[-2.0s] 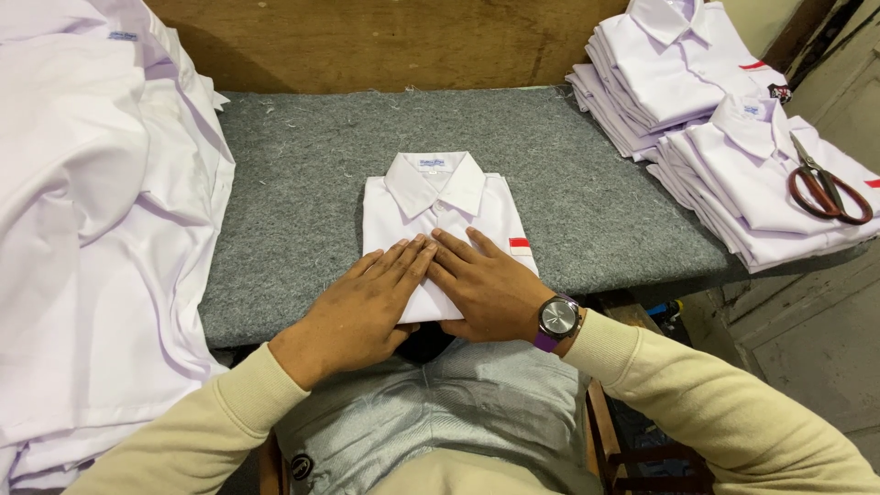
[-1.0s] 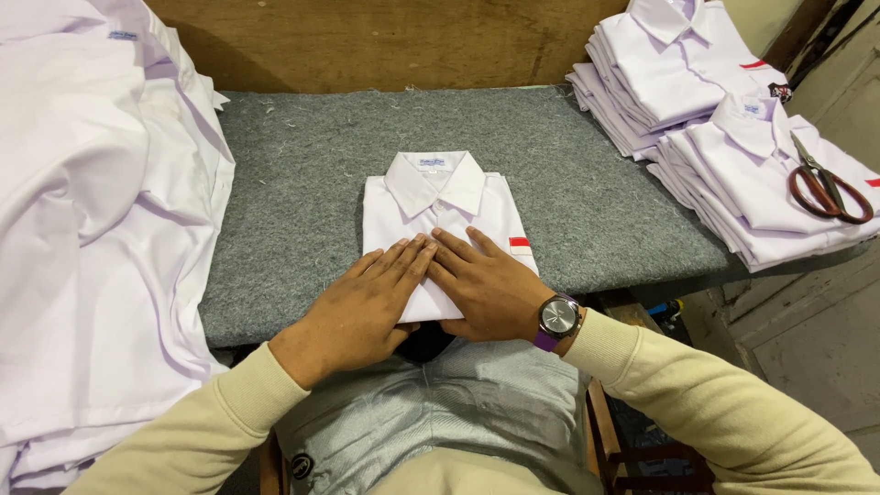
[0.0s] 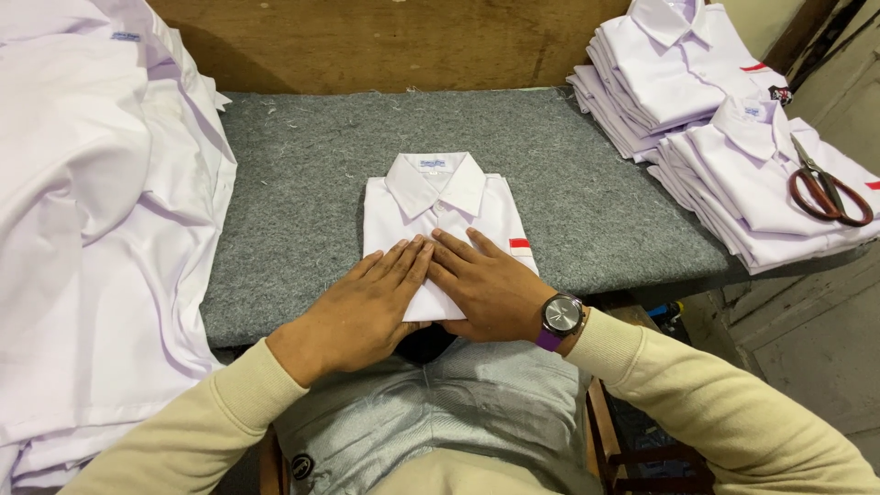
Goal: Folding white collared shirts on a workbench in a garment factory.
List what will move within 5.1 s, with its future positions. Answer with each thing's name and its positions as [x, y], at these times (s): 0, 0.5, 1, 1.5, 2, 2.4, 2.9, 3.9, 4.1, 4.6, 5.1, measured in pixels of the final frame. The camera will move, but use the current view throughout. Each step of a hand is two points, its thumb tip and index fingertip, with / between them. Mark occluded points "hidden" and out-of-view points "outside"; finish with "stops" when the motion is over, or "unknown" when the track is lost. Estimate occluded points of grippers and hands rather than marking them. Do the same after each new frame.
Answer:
left hand: [423, 323]/[429, 253] [388, 324]/[410, 269] [407, 310]/[427, 293] [386, 318]/[405, 298] [431, 344]/[453, 287] [407, 320]/[443, 287] [373, 322]/[405, 289] [377, 193]/[370, 185] [379, 186]/[371, 175] [373, 187]/[359, 176] [390, 196]/[376, 192]
right hand: [446, 323]/[419, 262] [440, 321]/[422, 254] [459, 310]/[437, 271] [504, 314]/[475, 265] [465, 296]/[451, 243] [444, 284]/[427, 241] [445, 284]/[428, 244] [449, 277]/[433, 244] [449, 277]/[432, 243] [514, 214]/[522, 207] [503, 196]/[509, 198]

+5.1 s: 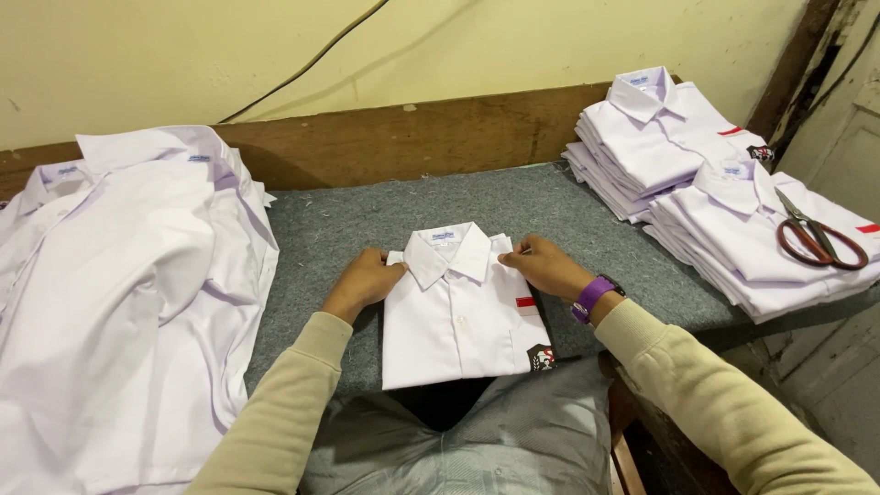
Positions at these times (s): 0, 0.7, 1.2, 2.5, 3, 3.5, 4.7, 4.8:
folded white collared shirt: [458, 309] [459, 260] [452, 278] [450, 317] stops
left hand: [404, 267]/[394, 265] [381, 179]/[384, 170] [381, 308]/[392, 297] [419, 390]/[455, 354] [409, 373]/[439, 355] [407, 376]/[439, 348] [408, 384]/[436, 343] [406, 384]/[435, 343]
right hand: [505, 261]/[513, 262] [517, 187]/[513, 173] [537, 278]/[519, 264] [501, 398]/[460, 369] [504, 361]/[470, 343] [503, 360]/[468, 342] stops

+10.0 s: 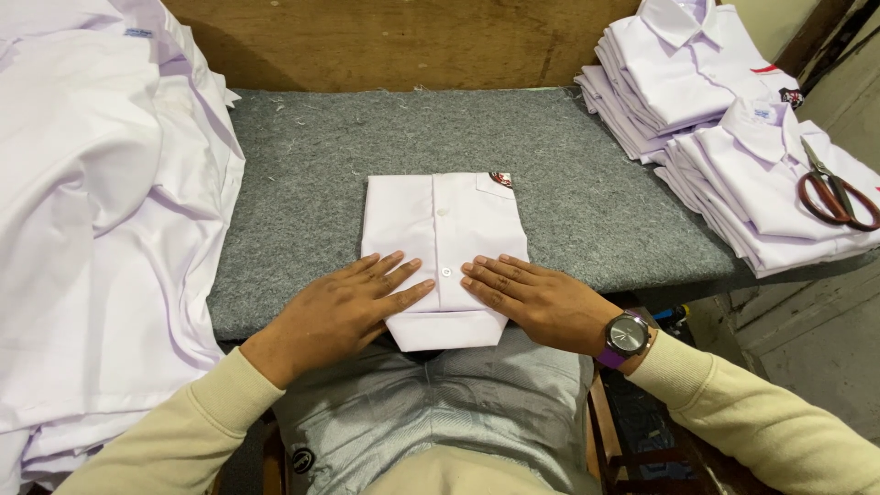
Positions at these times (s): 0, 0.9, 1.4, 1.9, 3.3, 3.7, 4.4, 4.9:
folded white collared shirt: [444, 256] [444, 256] [444, 256] [444, 256] [443, 278] stops
left hand: [387, 325]/[429, 290] [390, 323]/[429, 288] [386, 318]/[420, 288] [370, 308]/[386, 302] [385, 242]/[389, 217] [431, 292]/[440, 266] [440, 299]/[426, 244] [449, 276]/[420, 227]
right hand: [505, 300]/[467, 284] [506, 299]/[467, 283] [510, 302]/[469, 282] [514, 298]/[487, 283] [497, 211]/[491, 187] [463, 255]/[464, 255] [461, 242]/[450, 231] [451, 271]/[456, 268]

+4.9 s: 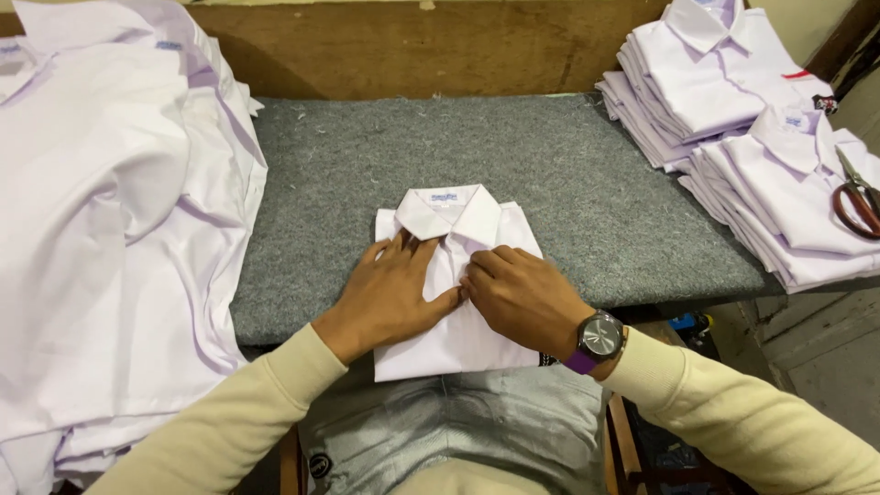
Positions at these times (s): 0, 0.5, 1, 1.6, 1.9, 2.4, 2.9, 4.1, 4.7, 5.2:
folded white collared shirt: [458, 289] [458, 289] [458, 289] [458, 289] [458, 289] [460, 274] [475, 257] [445, 265] stops
left hand: [468, 288]/[438, 237] [438, 259]/[431, 228] [438, 253]/[415, 224] [434, 271]/[431, 220] [468, 362]/[499, 308] [391, 335]/[433, 296] [341, 139]/[350, 142] [441, 249]/[439, 212] [410, 182]/[384, 163] [424, 255]/[395, 227]
right hand: [470, 282]/[474, 279] [457, 279]/[467, 236] [461, 260]/[481, 219] [505, 245]/[491, 215] [494, 293]/[461, 254] [545, 323]/[494, 298] [569, 153]/[585, 104] [444, 250]/[434, 221] [441, 249]/[448, 215] [445, 208]/[463, 185]

